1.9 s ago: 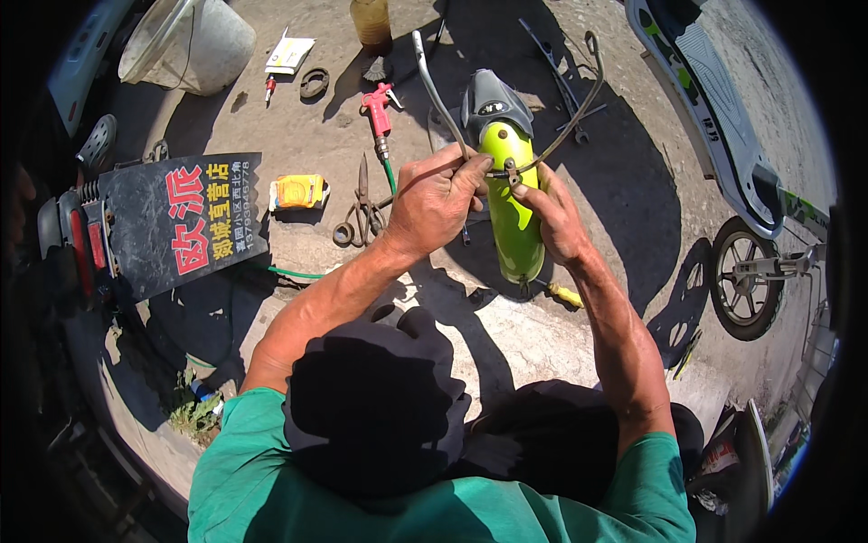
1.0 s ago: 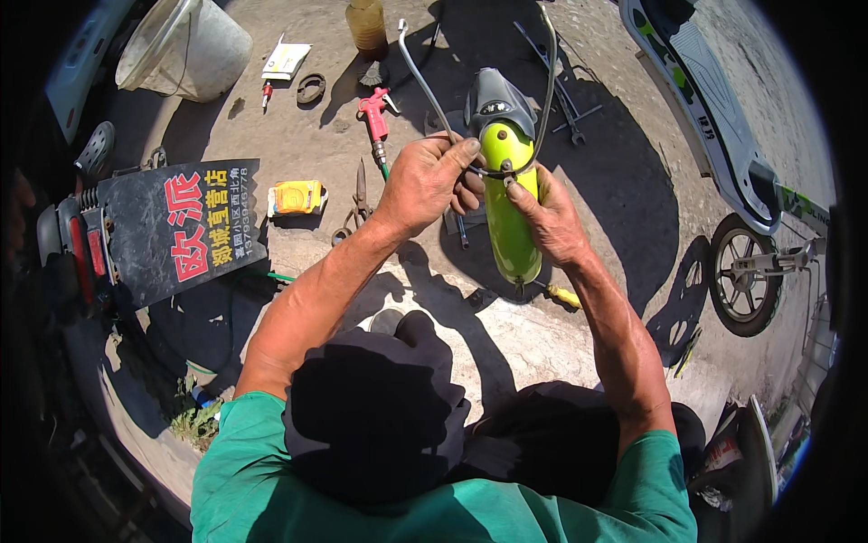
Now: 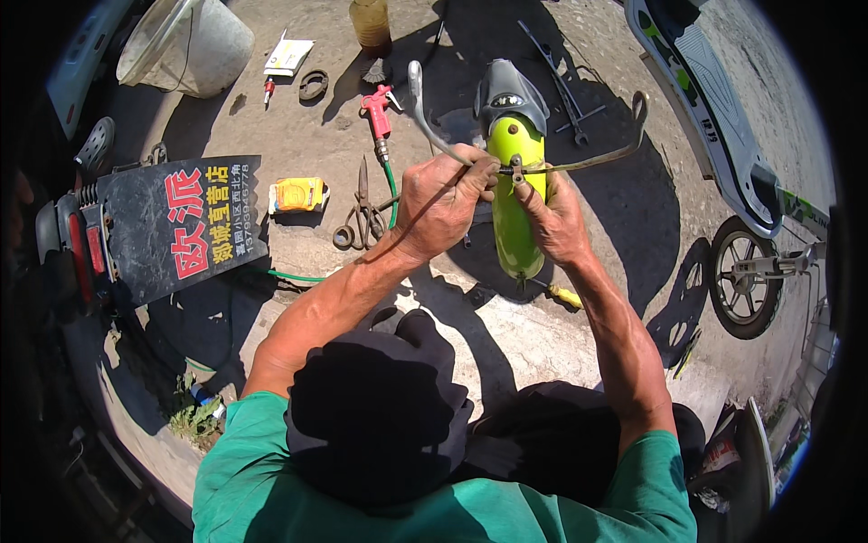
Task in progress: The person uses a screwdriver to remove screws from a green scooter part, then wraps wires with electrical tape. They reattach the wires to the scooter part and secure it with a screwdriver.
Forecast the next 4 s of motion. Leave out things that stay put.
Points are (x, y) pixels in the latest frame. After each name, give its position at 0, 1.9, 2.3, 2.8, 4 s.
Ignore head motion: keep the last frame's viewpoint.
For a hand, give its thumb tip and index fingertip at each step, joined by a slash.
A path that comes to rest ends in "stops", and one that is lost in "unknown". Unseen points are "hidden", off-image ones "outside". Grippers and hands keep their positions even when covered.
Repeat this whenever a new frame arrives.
left hand: (492, 167)/(490, 166) (503, 170)/(493, 175) (496, 155)/(489, 183) (493, 161)/(494, 184) (515, 171)/(502, 169)

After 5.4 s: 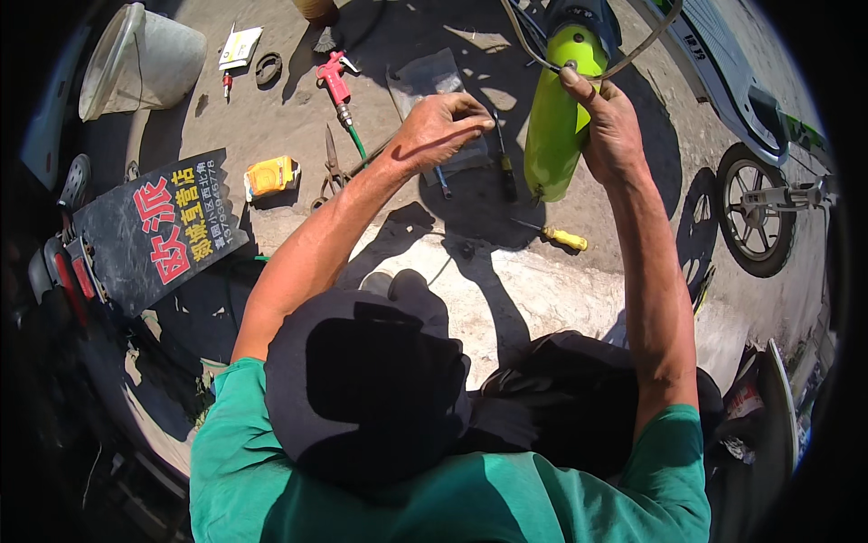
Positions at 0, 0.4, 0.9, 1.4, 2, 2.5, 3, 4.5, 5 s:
lime green scooter fender with metal stay: (560, 109) (577, 121) (582, 124) (539, 130) (532, 140) (526, 139) (524, 145) (478, 191) (464, 189)
left hand: (489, 120)/(486, 119) (473, 202)/(475, 183) (487, 174)/(487, 163) (513, 100)/(516, 83) (516, 112)/(522, 93) (512, 110)/(508, 92) (504, 114)/(506, 93) (468, 144)/(477, 115) (462, 139)/(466, 108)
right hand: (568, 71)/(563, 72) (589, 88)/(577, 88) (594, 95)/(581, 94) (549, 107)/(538, 95) (539, 113)/(528, 102) (530, 111)/(519, 102) (527, 111)/(516, 102) (494, 125)/(503, 118) (481, 118)/(491, 114)

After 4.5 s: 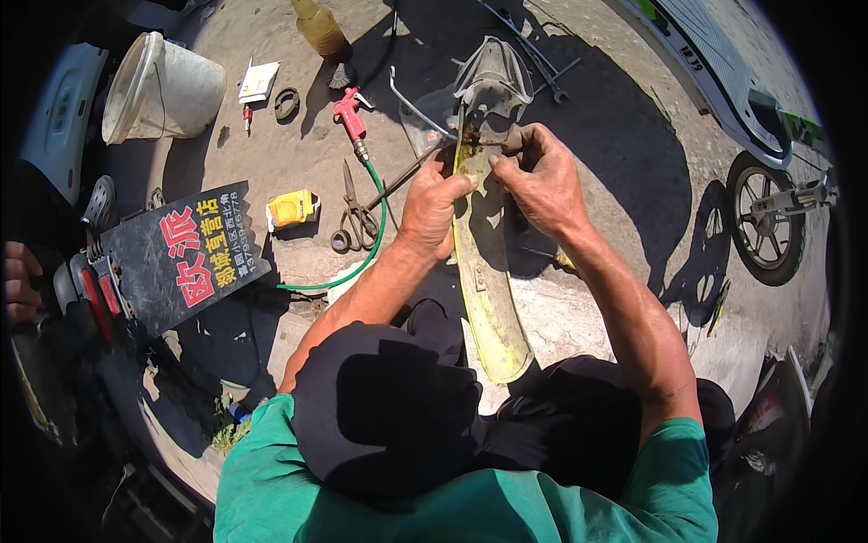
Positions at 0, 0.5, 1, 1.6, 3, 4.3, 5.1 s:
lime green scooter fender with metal stay: (484, 224) (471, 223) (453, 213) (419, 195) (378, 216) (413, 224) (408, 239)
small metal wrench: hidden hidden hidden (456, 213) (459, 191) (515, 290) (531, 291)
left hand: (472, 179)/(480, 150) (466, 174)/(469, 143) (448, 175)/(451, 145) (404, 140)/(405, 111) (363, 174)/(365, 168) (406, 166)/(403, 157) (402, 175)/(398, 168)
right hand: (496, 159)/(504, 151) (484, 152)/(493, 148) (471, 159)/(464, 132) (427, 120)/(437, 104) (464, 203)/(472, 198) (539, 306)/(539, 298) (549, 289)/(556, 288)

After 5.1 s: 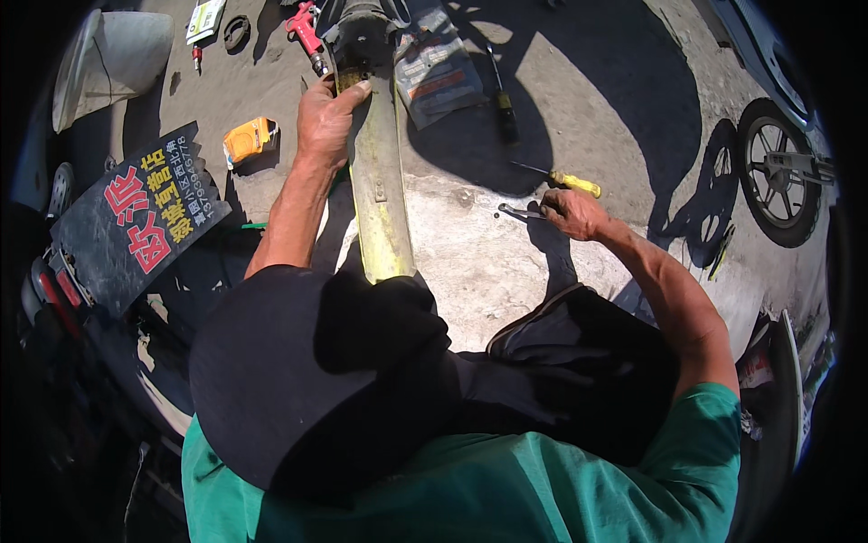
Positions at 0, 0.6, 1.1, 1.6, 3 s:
lime green scooter fender with metal stay: (376, 156) (398, 159) (404, 153) (417, 163) (428, 168)
small metal wrench: (522, 212) (532, 181) (532, 181) hidden hidden
left hand: (364, 84)/(360, 77) (397, 101)/(388, 95) (400, 100)/(391, 95) (413, 103)/(409, 95) (426, 119)/(424, 106)
right hand: (544, 210)/(551, 209) (504, 219)/(505, 208) (500, 216)/(499, 204) (430, 107)/(435, 94) (443, 110)/(437, 92)

